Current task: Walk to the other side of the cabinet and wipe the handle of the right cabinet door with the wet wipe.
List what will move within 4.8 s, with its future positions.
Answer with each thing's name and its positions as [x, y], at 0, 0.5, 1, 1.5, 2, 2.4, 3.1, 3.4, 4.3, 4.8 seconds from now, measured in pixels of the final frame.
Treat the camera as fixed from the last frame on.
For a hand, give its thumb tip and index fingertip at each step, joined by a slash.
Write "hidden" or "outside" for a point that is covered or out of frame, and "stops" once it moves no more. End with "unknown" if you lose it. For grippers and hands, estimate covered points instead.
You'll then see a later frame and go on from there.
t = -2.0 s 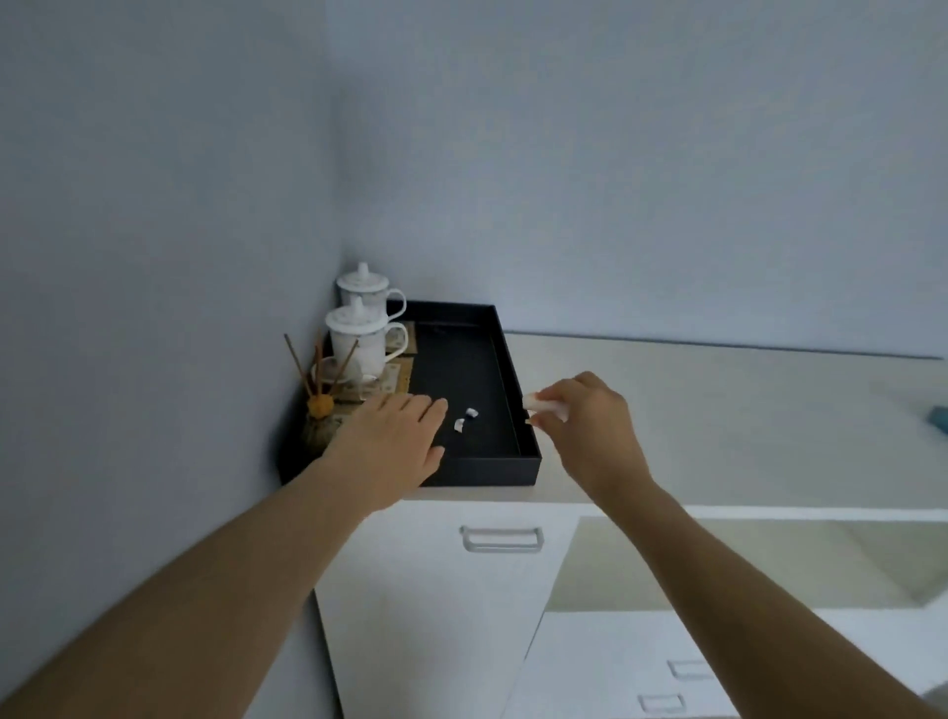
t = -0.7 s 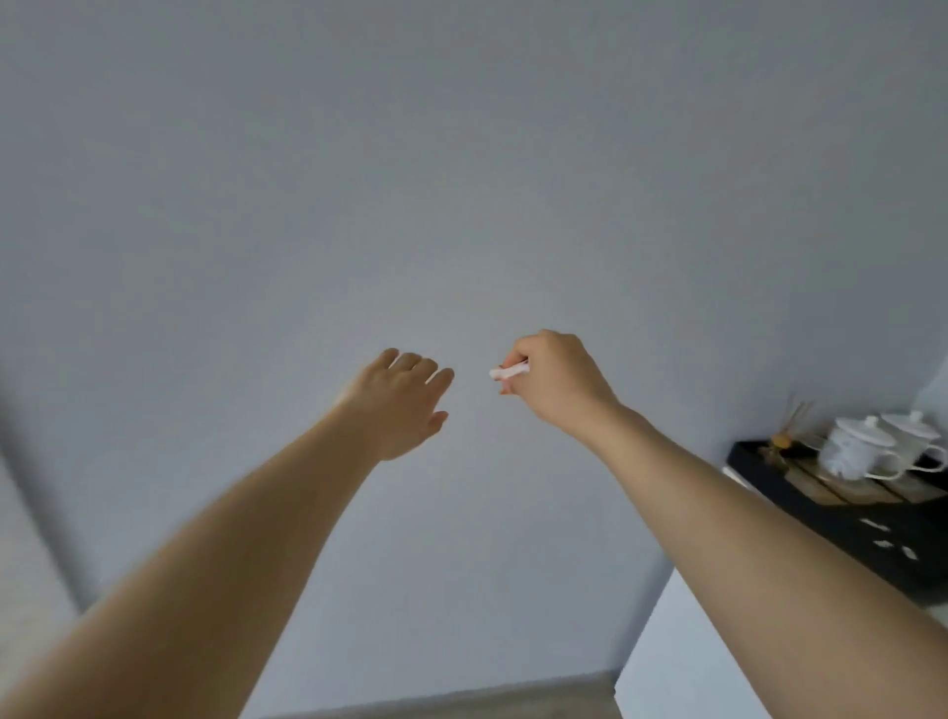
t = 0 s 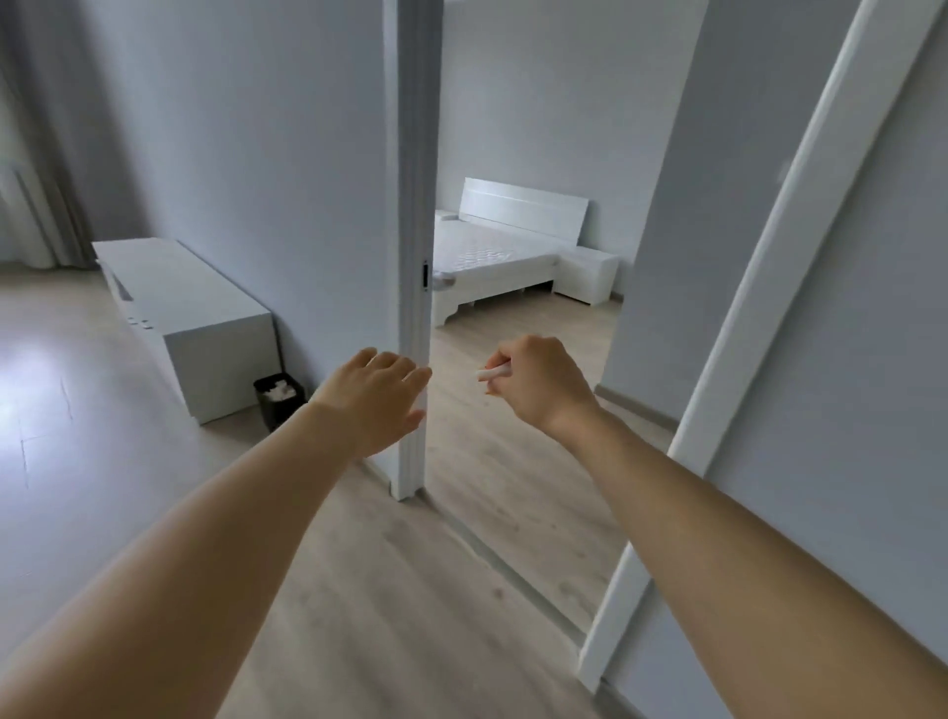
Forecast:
white wet wipe with orange stains: [493, 372] [321, 272] [173, 232] [106, 194] [44, 173] [13, 188] [58, 222] [91, 245] [141, 323] [141, 323]
left hand: [432, 403]/[435, 357] [270, 298]/[277, 273] [139, 252]/[145, 234] [61, 210]/[68, 194] [1, 179]/[9, 165] outside [33, 227]/[49, 222] [75, 249]/[91, 246] [148, 323]/[145, 307] [146, 318]/[144, 309]
right hand: [497, 377]/[488, 378] [321, 276]/[319, 277] [174, 233]/[173, 232] [110, 196]/[105, 197] [49, 175]/[44, 176] [15, 190]/[13, 191] [58, 223]/[56, 224] [92, 245]/[90, 246] [142, 322]/[143, 320] [144, 321]/[140, 320]

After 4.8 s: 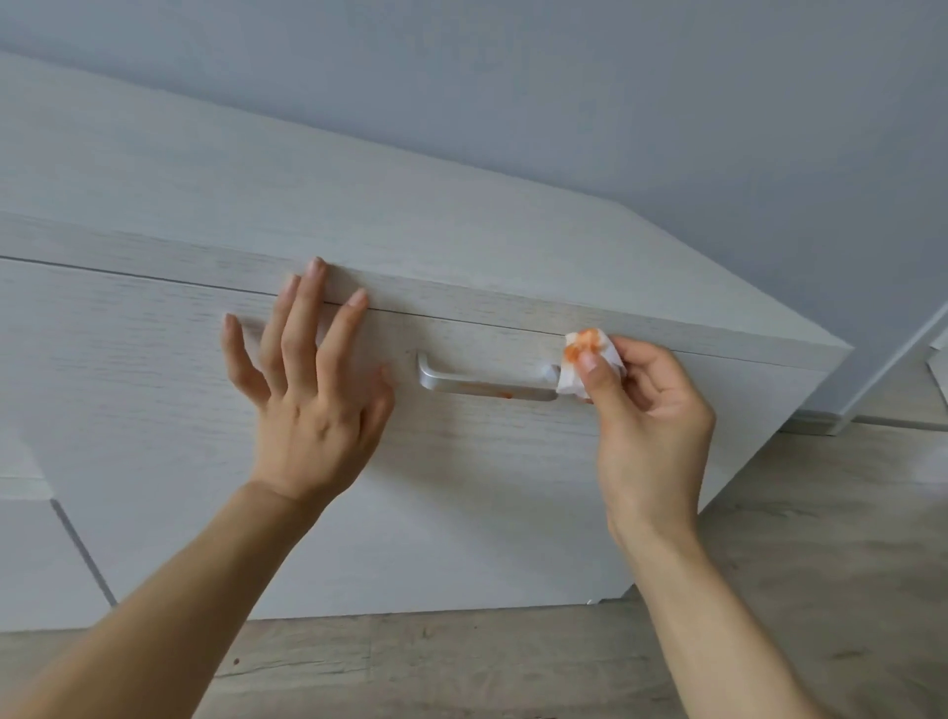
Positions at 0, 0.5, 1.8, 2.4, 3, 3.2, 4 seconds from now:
white wet wipe with orange stains: [587, 360] [566, 384] [522, 394] [539, 394] [540, 406] [518, 398] [516, 397]
left hand: [372, 347]/[346, 283] [356, 340]/[331, 281] [388, 363]/[361, 305] stops
right hand: [588, 346]/[595, 341] [564, 386]/[568, 359] [537, 397]/[552, 370] [547, 405]/[562, 377] [552, 410]/[565, 381] [534, 399]/[541, 372] [527, 393]/[532, 372]

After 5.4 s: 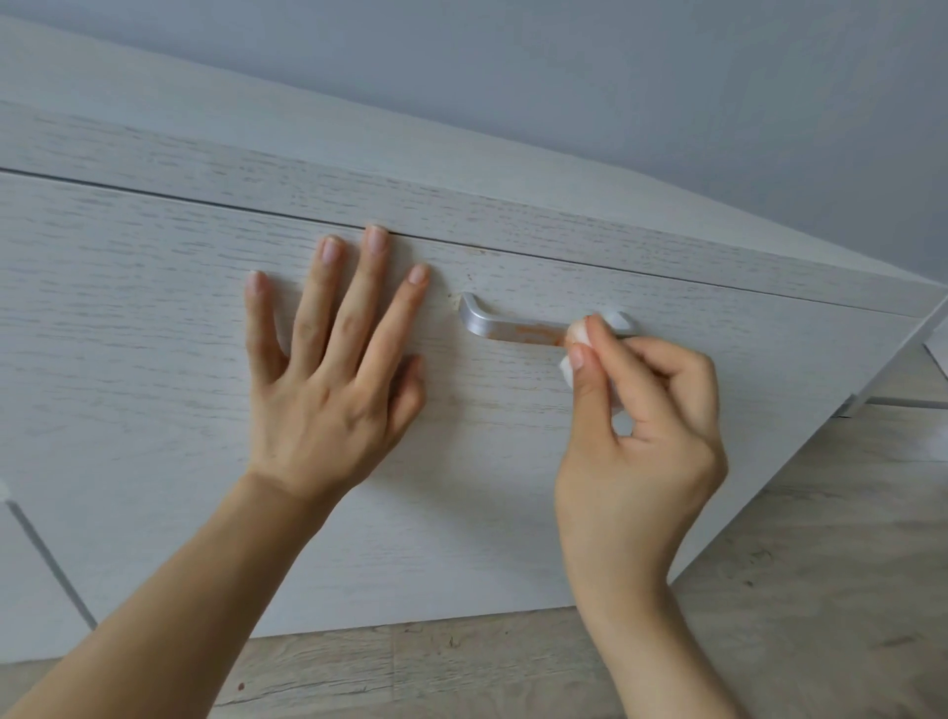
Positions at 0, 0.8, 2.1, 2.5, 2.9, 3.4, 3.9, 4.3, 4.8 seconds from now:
white wet wipe with orange stains: [575, 347] [543, 354] [527, 366] [543, 374] [489, 367] [495, 363] [465, 368] [622, 372] [376, 360]
left hand: [403, 338]/[403, 252] [410, 338]/[401, 251] [409, 336]/[400, 248] [411, 337]/[402, 249] [414, 338]/[401, 249] [414, 338]/[401, 250] [414, 337]/[401, 249] [404, 338]/[398, 250] [160, 432]/[172, 336]
right hand: [591, 351]/[610, 318] [569, 343]/[566, 317] [544, 348]/[546, 331] [558, 352]/[575, 329] [518, 353]/[525, 335] [524, 328]/[527, 313] [498, 335]/[498, 326] [655, 337]/[661, 330] [374, 331]/[372, 308]

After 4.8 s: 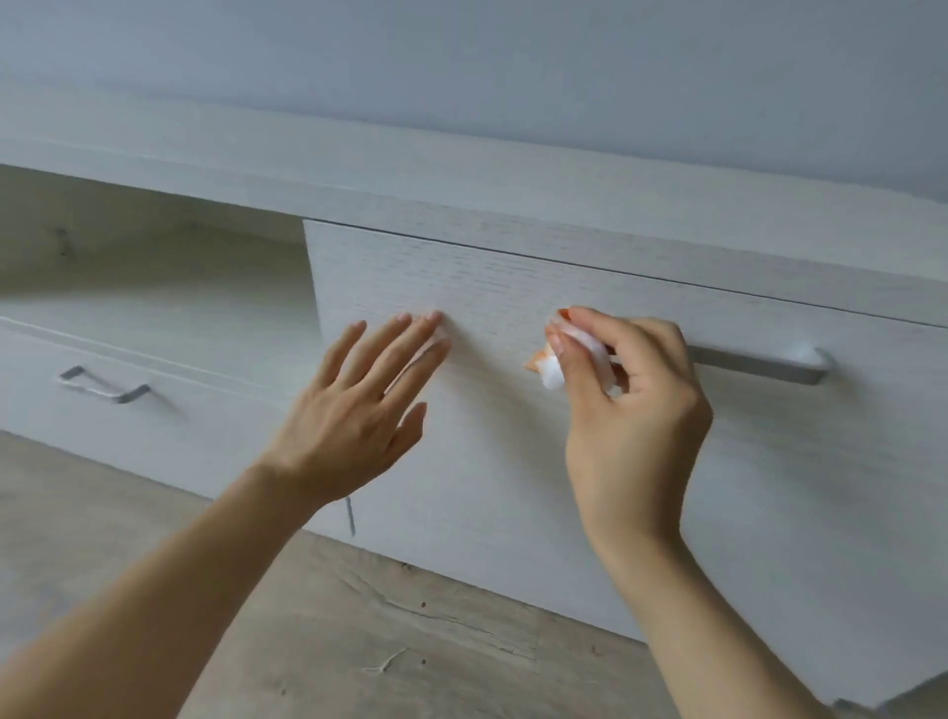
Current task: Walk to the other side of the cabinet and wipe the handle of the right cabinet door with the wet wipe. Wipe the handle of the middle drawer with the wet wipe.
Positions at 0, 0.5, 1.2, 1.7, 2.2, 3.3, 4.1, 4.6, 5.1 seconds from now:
white wet wipe with orange stains: [567, 360] [242, 399] [90, 374] [123, 396] [129, 397] [81, 393] [74, 391] stops
left hand: [421, 390]/[434, 331] [98, 412]/[120, 376] [65, 392]/[80, 338] [88, 392]/[74, 334] [92, 388]/[74, 333] [85, 389]/[75, 332] [80, 388]/[70, 331] stops
right hand: [569, 339]/[570, 322] [231, 374]/[224, 370] [110, 359]/[93, 348] [114, 398]/[132, 380] [132, 393]/[141, 378] [89, 384]/[90, 382] [73, 387]/[84, 379] [67, 377]/[77, 378] [69, 380]/[75, 378]

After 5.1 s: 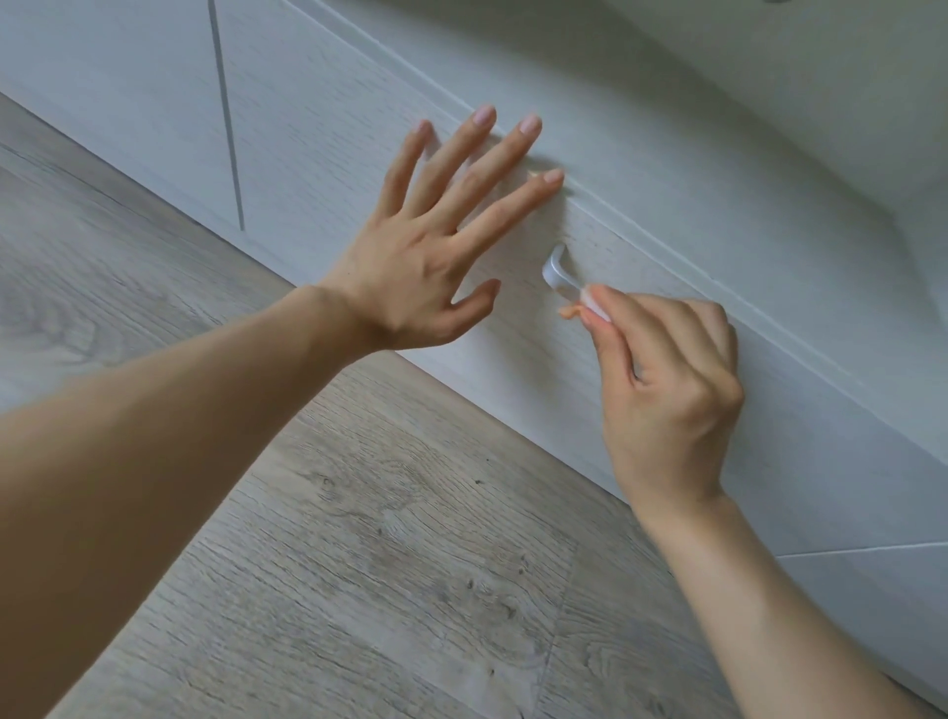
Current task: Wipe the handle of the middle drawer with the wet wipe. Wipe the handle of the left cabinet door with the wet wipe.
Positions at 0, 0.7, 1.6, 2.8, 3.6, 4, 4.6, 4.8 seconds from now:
white wet wipe with orange stains: [588, 305] [579, 296] [590, 304] [694, 391] hidden hidden hidden hidden
left hand: [501, 267]/[540, 152] [493, 266]/[540, 156] [489, 272]/[543, 159] [495, 288]/[543, 167] unknown
right hand: [606, 290]/[597, 281] [595, 279]/[590, 276] [599, 284]/[595, 276] [706, 365]/[719, 367] unknown

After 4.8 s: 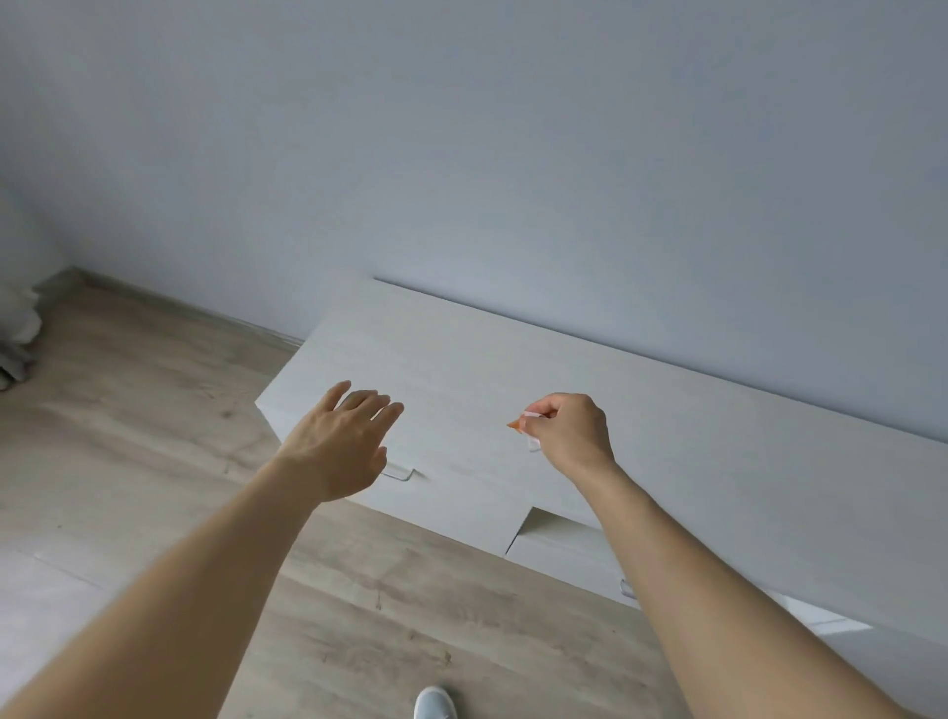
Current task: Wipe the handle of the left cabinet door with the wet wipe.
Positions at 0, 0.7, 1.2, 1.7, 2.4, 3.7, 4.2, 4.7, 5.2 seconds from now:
white wet wipe with orange stains: [527, 426] [364, 447] [398, 488] stops
left hand: [392, 436]/[405, 388] [264, 446]/[288, 413] [339, 481]/[343, 444] [360, 456]/[349, 433] [367, 455]/[357, 434] stops
right hand: [528, 418]/[521, 421] [364, 443]/[360, 444] [402, 478]/[399, 478] [410, 481]/[406, 482] [406, 476]/[410, 466] [400, 477]/[396, 473] [399, 479]/[406, 473] stops

